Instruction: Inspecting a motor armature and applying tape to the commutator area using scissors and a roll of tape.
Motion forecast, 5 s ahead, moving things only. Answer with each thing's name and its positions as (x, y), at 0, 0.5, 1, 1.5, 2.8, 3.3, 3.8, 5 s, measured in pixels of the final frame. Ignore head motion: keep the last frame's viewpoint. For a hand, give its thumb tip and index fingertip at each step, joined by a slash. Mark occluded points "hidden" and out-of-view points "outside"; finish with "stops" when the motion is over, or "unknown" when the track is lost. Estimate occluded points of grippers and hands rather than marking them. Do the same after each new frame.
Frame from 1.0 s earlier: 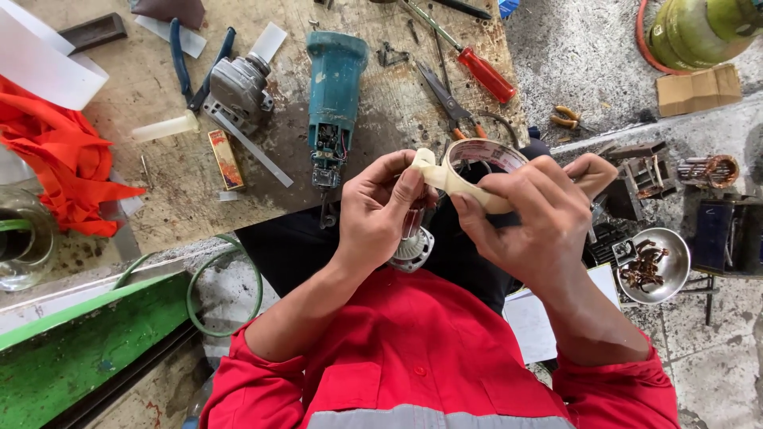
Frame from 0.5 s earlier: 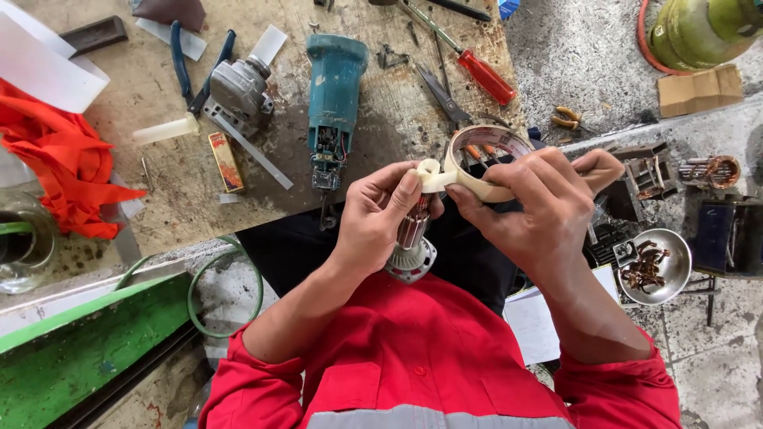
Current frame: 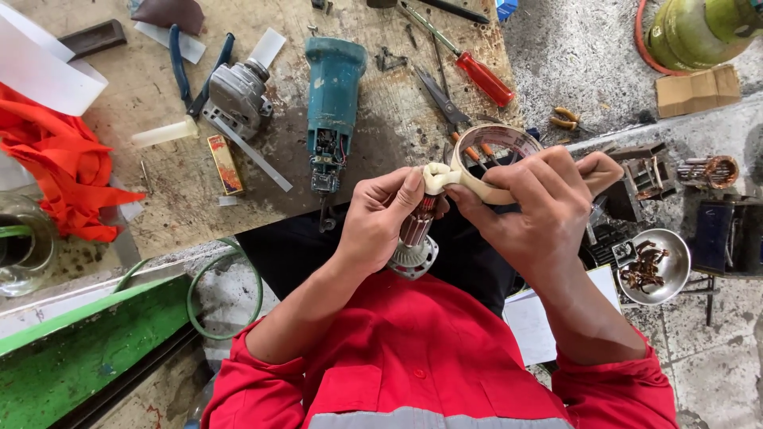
motor armature with metal flange: (417, 228) (422, 225) (415, 218) (418, 232) (420, 232) (422, 237) stops
roll of masking tape: (497, 163) (483, 175) (483, 185) (486, 224) (495, 177) (505, 180) (507, 189) (496, 197)
left hand: (420, 178)/(444, 183) (420, 183)/(434, 152) (424, 199)/(420, 173) (416, 243)/(427, 206) (408, 227)/(444, 206) (415, 214)/(447, 190) (432, 227)/(436, 204) (444, 258)/(439, 218)
right hand: (449, 183)/(487, 183) (455, 197)/(481, 195) (437, 221)/(468, 222) (440, 263)/(459, 257) (440, 206)/(490, 217) (446, 206)/(489, 221) (451, 224)/(495, 224) (466, 237)/(474, 230)

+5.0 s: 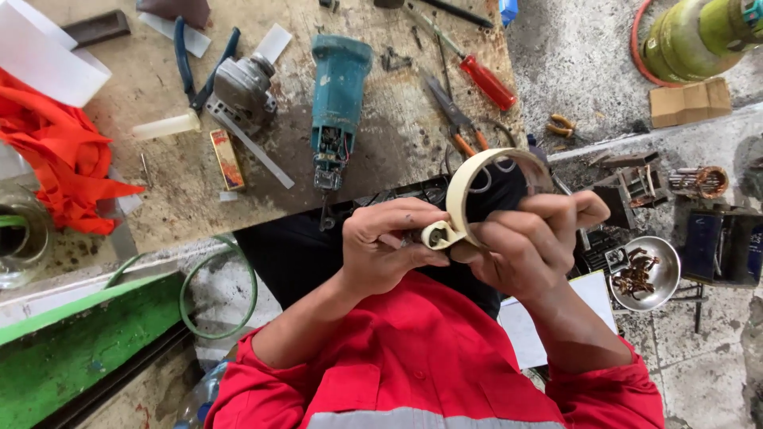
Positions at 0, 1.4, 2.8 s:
motor armature with metal flange: (429, 238) (414, 226) (415, 227)
roll of masking tape: (498, 199) (452, 197) (470, 203)
left hand: (446, 259)/(441, 219) (429, 237)/(408, 208) (430, 210)/(429, 190)
right hand: (468, 238)/(476, 232) (447, 219)/(442, 212) (437, 204)/(439, 194)

